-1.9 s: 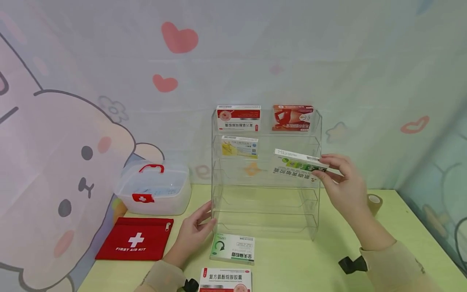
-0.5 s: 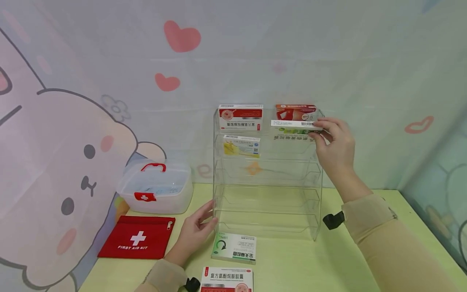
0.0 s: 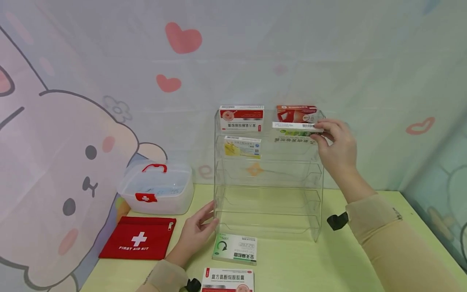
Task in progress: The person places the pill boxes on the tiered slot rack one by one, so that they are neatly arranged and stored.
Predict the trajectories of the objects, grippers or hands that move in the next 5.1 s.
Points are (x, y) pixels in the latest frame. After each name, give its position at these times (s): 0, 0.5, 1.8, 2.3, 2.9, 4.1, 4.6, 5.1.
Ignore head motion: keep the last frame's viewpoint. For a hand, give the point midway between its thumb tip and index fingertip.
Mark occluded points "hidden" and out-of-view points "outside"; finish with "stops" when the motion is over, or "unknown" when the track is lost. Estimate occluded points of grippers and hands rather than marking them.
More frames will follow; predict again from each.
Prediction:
white pill box with green leaf band: (296, 132) (292, 144) stops
right hand: (307, 132) (301, 140) (296, 147) (289, 167) (281, 192) (255, 225) (253, 230) (249, 237)

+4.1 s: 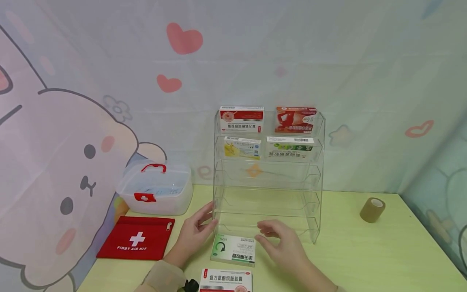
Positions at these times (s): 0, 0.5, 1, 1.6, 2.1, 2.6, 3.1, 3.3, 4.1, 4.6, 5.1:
green and white pill box with circular arrow: (233, 249) (233, 249) (233, 249) (234, 249) (234, 249) (234, 250) (236, 247) (238, 242) (257, 204) (258, 182) (259, 164)
right hand: (254, 226) (252, 231) (248, 238) (245, 243) (246, 244) (245, 243) (249, 238) (250, 236) (268, 202) (269, 181) (269, 164)

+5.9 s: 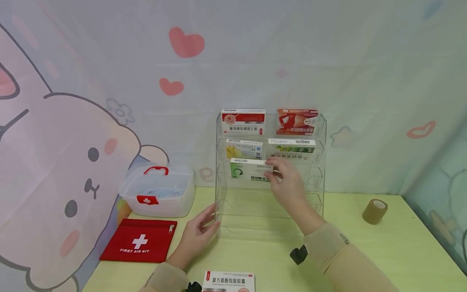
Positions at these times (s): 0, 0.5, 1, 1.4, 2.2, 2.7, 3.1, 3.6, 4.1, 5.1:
right hand: (261, 167) (257, 170) (255, 172) (255, 172) (258, 174) (259, 193) (257, 212) (253, 233) (252, 243) (244, 265)

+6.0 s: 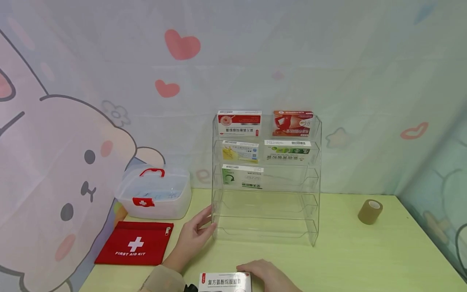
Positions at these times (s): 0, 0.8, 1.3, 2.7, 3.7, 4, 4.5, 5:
red and white pill box: (225, 285) (227, 280) (229, 279) (276, 197) (291, 165) (292, 166) (292, 172) (288, 175)
right hand: (237, 274) (240, 264) (241, 261) (288, 197) (302, 165) (304, 167) (303, 169) (299, 171)

